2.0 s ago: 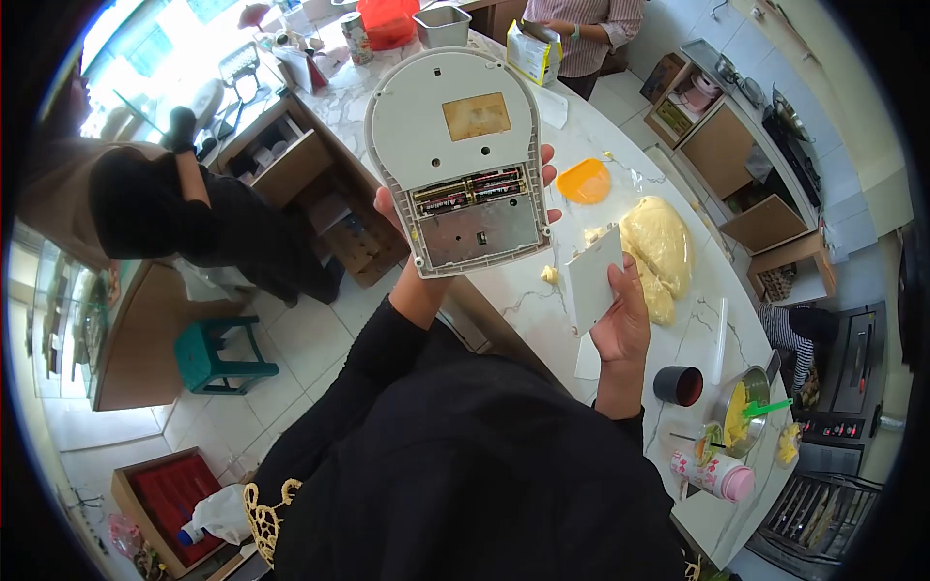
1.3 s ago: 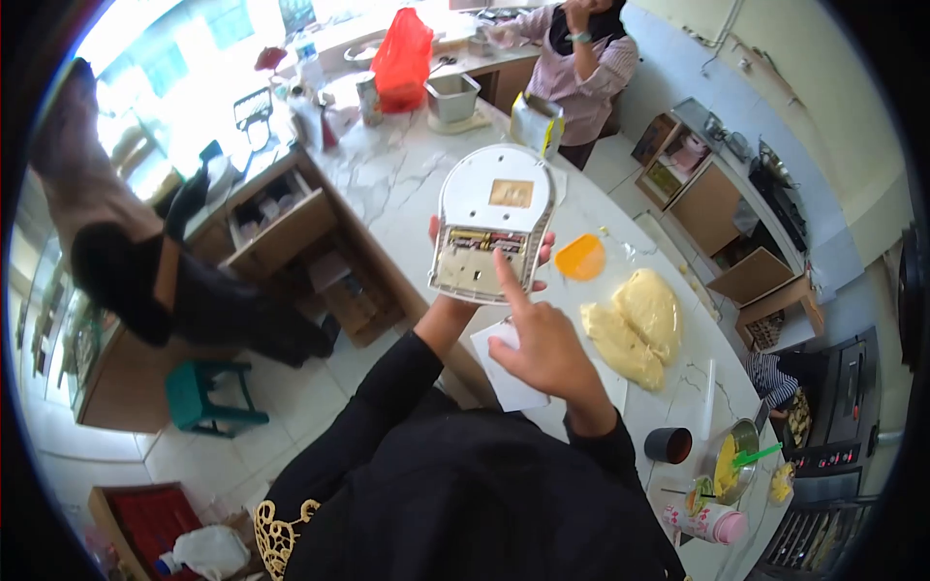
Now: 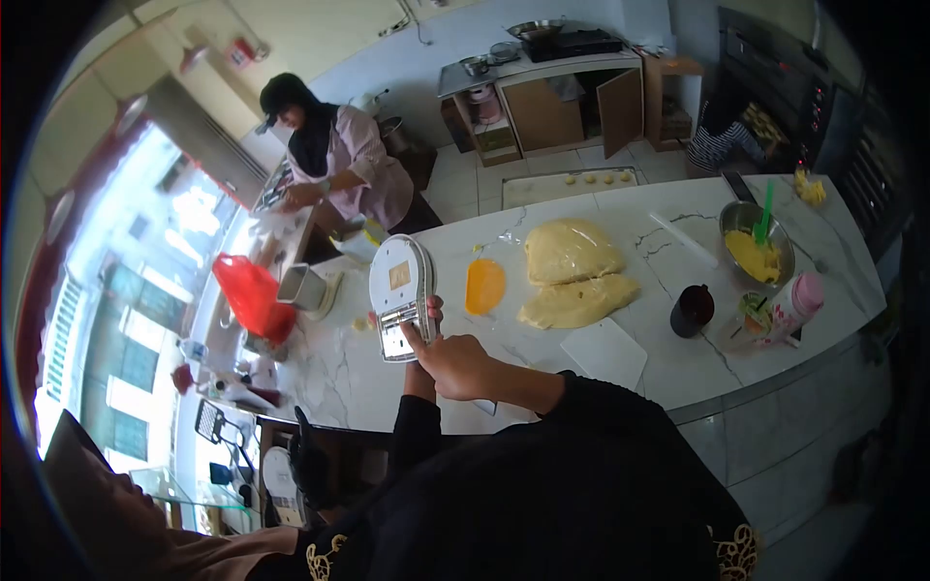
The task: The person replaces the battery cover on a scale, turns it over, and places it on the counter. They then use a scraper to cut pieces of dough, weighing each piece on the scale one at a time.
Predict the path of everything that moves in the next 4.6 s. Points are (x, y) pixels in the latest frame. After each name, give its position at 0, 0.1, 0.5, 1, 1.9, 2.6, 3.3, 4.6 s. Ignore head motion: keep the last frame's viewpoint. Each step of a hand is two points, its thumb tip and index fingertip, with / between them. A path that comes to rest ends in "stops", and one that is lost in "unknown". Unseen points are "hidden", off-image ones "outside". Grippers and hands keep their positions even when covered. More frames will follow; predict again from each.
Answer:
white digital kitchen scale: (401, 298) (405, 294) (424, 287) (421, 300) (446, 298) (451, 303) (447, 305) (474, 302)
white battery cover: (485, 405) (485, 405) (485, 405) (502, 316) (487, 319) (490, 316) (476, 312) (504, 312)
left hand: (372, 304)/(430, 277) (379, 304)/(439, 278) (387, 305)/(448, 268) (393, 338)/(427, 261) (427, 334)/(452, 257) (447, 339)/(464, 268) (407, 345)/(440, 270) (442, 325)/(474, 274)
right hand: (445, 376)/(410, 319) (452, 377)/(415, 317) (485, 360)/(443, 310) (509, 295)/(505, 272) (481, 356)/(488, 275) (489, 348)/(499, 274) (509, 338)/(489, 294) (529, 328)/(510, 307)

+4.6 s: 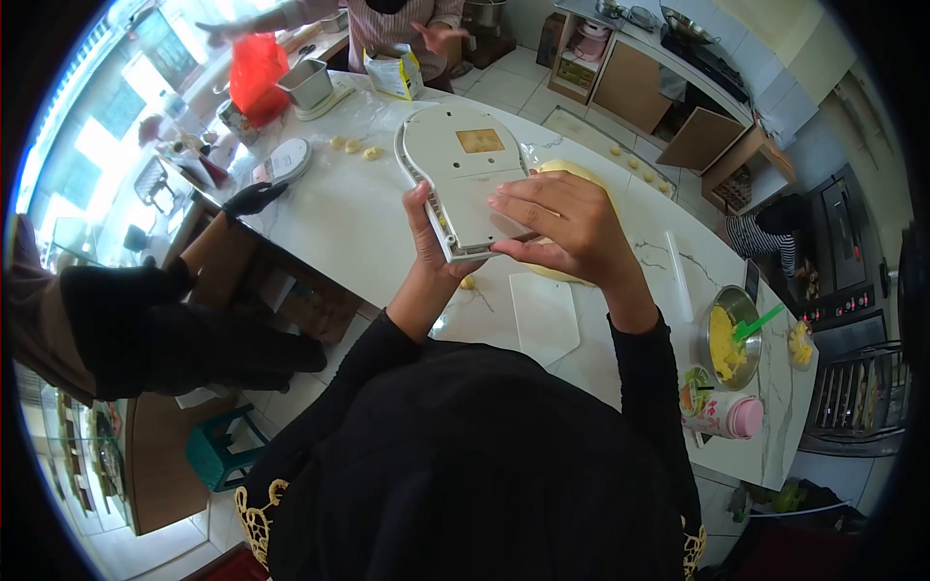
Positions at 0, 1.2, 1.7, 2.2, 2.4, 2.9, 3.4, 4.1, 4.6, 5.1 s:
white digital kitchen scale: (465, 177) (468, 181) (500, 178) (476, 169) (473, 168) (476, 171) (478, 174) (476, 176) (480, 181) (473, 189)
white battery cover: (487, 208) (488, 211) (510, 168) (503, 220) (497, 213) (500, 212) (500, 213) (495, 213) (495, 211) (492, 202)
left hand: (417, 178)/(483, 152) (428, 173)/(499, 153) (437, 160)/(508, 149) (422, 158)/(510, 142) (421, 164)/(508, 139) (427, 166)/(514, 147) (427, 170)/(512, 149) (425, 177)/(508, 151) (418, 171)/(502, 153) (435, 171)/(497, 164)
right hand: (505, 239)/(501, 205) (509, 251)/(499, 234) (538, 182)/(512, 157) (526, 256)/(527, 237) (520, 252)/(519, 236) (522, 251)/(523, 235) (529, 247)/(527, 231) (524, 248)/(517, 228) (515, 254)/(510, 232) (503, 239)/(495, 205)

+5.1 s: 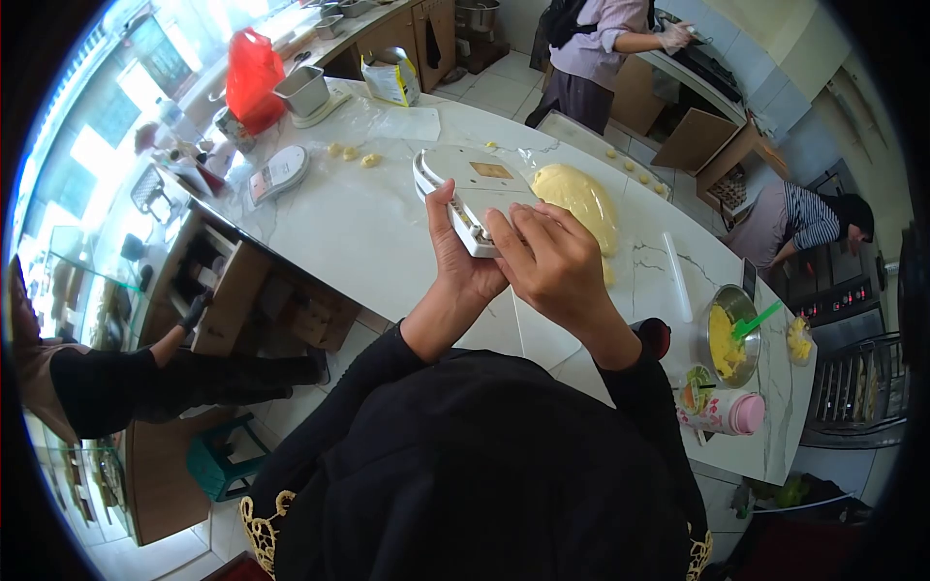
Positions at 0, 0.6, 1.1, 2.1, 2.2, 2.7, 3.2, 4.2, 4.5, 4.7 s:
white digital kitchen scale: (477, 195) (482, 186) (481, 186) (473, 191) (474, 194) (474, 197) (468, 197) (485, 199) (467, 184) (355, 159)
white battery cover: (497, 208) (495, 207) (491, 208) (489, 221) (491, 222) (499, 215) (485, 209) (499, 253) (489, 241) hidden
left hand: (439, 178)/(500, 169) (414, 171)/(500, 153) (413, 175)/(502, 158) (423, 180)/(501, 165) (425, 179)/(502, 164) (448, 175)/(501, 168) (419, 181)/(485, 166) (416, 217)/(490, 180) (382, 221)/(480, 166) (397, 195)/(343, 142)
right hand: (508, 244)/(500, 210) (515, 249)/(527, 193) (526, 241)/(497, 215) (527, 264)/(512, 239) (528, 263)/(514, 242) (507, 256)/(503, 222) (501, 253)/(495, 211) (514, 299)/(536, 192) (509, 291)/(540, 185) (543, 259)/(569, 193)

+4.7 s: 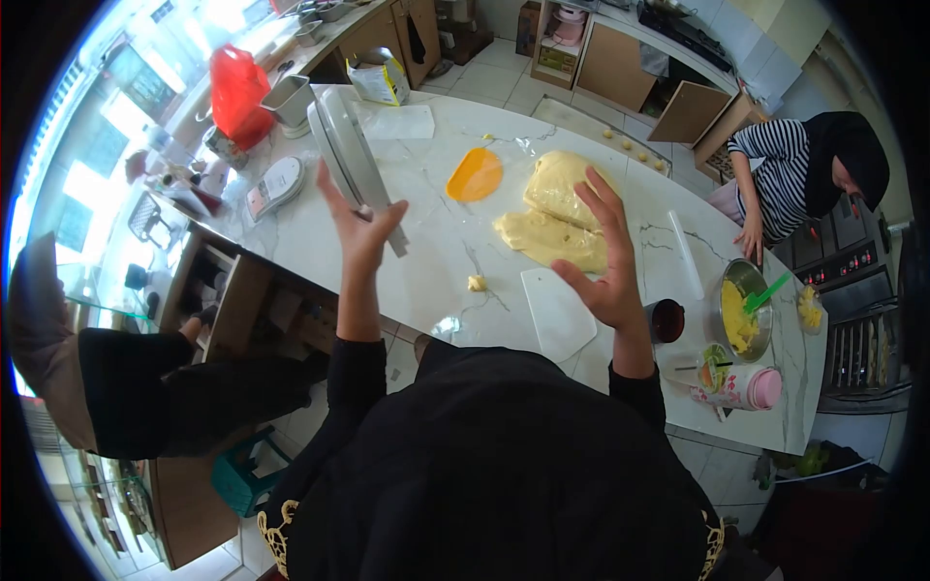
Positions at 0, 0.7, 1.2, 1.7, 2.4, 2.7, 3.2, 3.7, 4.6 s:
white digital kitchen scale: (353, 167) (387, 247) (391, 255) stops
small dough lump: (475, 283) (475, 283) (475, 283) (475, 283) (475, 283) (475, 283) (431, 249) (394, 221) (395, 224)
left hand: (401, 201)/(339, 152) (406, 272)/(355, 228) (384, 262)/(332, 241) (389, 295)/(331, 267) (421, 293)/(400, 262) (490, 301)/(499, 273) (474, 290)/(478, 282) (413, 235)/(402, 217) (437, 323)/(429, 323)
right hand: (556, 255)/(578, 186) (569, 307)/(574, 278) (559, 333)/(562, 308) (537, 340)/(578, 297) unknown

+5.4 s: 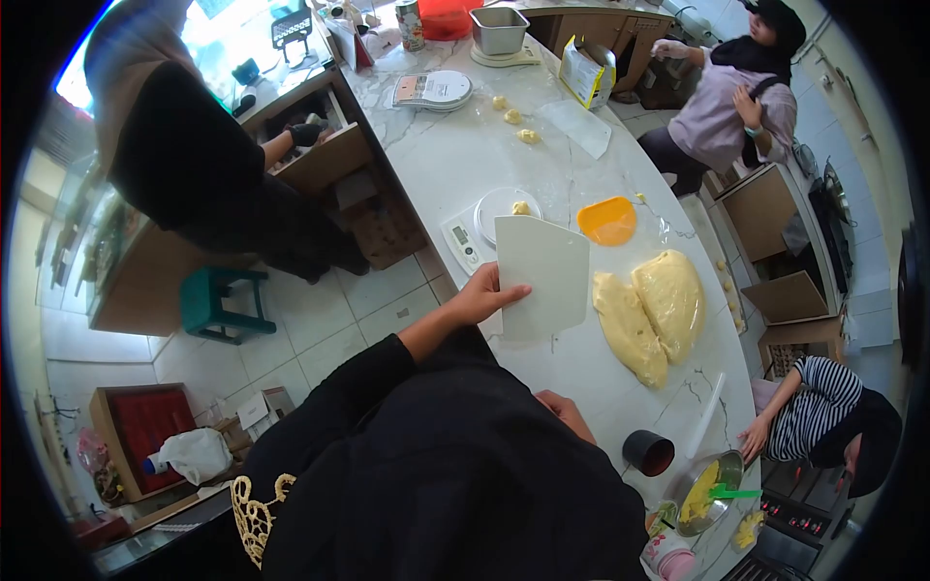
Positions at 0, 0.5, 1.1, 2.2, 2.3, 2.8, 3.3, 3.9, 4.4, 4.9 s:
white dough scraper: (542, 277) (560, 318) (628, 370) (597, 392) (592, 382) (593, 319) (594, 299) (592, 322) (610, 341) (597, 342)
small dough piece: hidden hidden hidden hidden hidden hidden (584, 282) hidden hidden (527, 208)
left hand: (528, 288)/(535, 276) (551, 328)/(559, 314) (587, 322)/(614, 291) (600, 292)/(626, 264) (598, 289)/(625, 270) (579, 275)/(580, 271) (582, 282)/(581, 277) (530, 209)/(532, 203) stops
right hand: (535, 397)/(527, 404) (590, 371)/(589, 362) (633, 378)/(639, 369) (617, 385)/(618, 368) (620, 364)/(622, 349) (609, 300)/(627, 285) (597, 284)/(614, 269) (615, 323)/(636, 312) (631, 343)/(652, 333) (619, 343)/(639, 331)

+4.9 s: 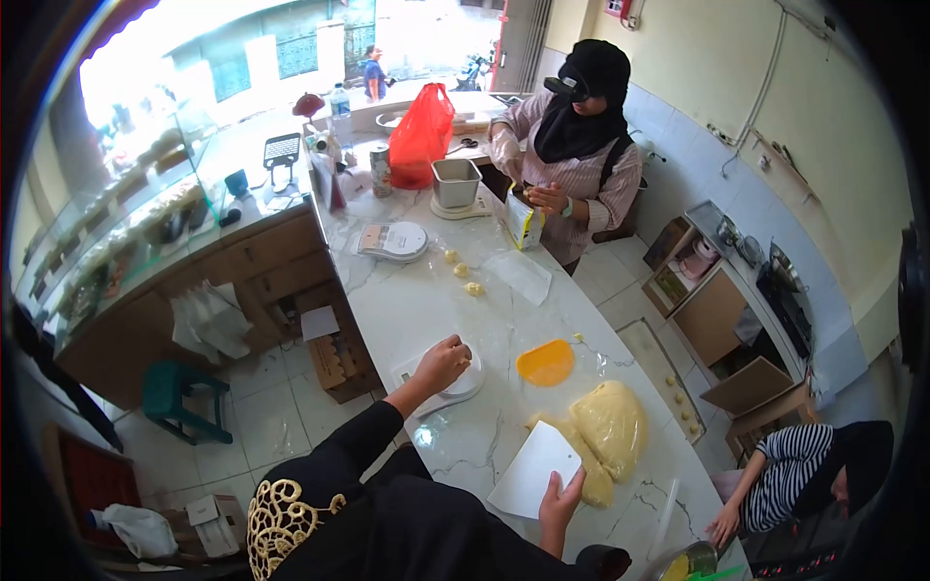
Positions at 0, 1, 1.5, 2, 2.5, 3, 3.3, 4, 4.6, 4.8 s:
white dough scraper: (535, 472) (538, 479) (533, 469) (522, 445) (522, 438) (545, 454) (533, 458) (507, 462) (531, 449) (535, 453)
small dough piece: (468, 357) (450, 369) (450, 369) (450, 369) (450, 369) (450, 369) (450, 369) (450, 369) hidden hidden
tiny dough piece: hidden hidden hidden (507, 427) (505, 420) (453, 352) (453, 358) hidden hidden hidden
dough scrap: hidden hidden hidden hidden hidden (525, 431) (508, 428) (497, 437) stops
left hand: (466, 362)/(467, 357) (534, 425)/(550, 408) (525, 427)/(527, 420) (508, 431)/(507, 431) (505, 416)/(501, 414) (451, 352)/(453, 336) (507, 427)/(512, 419) (495, 440)/(497, 436) (482, 372)/(477, 365) (464, 363)/(460, 362)
right hand: (556, 471)/(576, 458) (556, 479)/(577, 466) (552, 469)/(570, 458) (524, 434)/(543, 418) (527, 423)/(543, 405) (558, 444)/(584, 427) (546, 450)/(573, 432) (508, 449)/(524, 431) (546, 441)/(569, 426) (551, 444)/(577, 429)

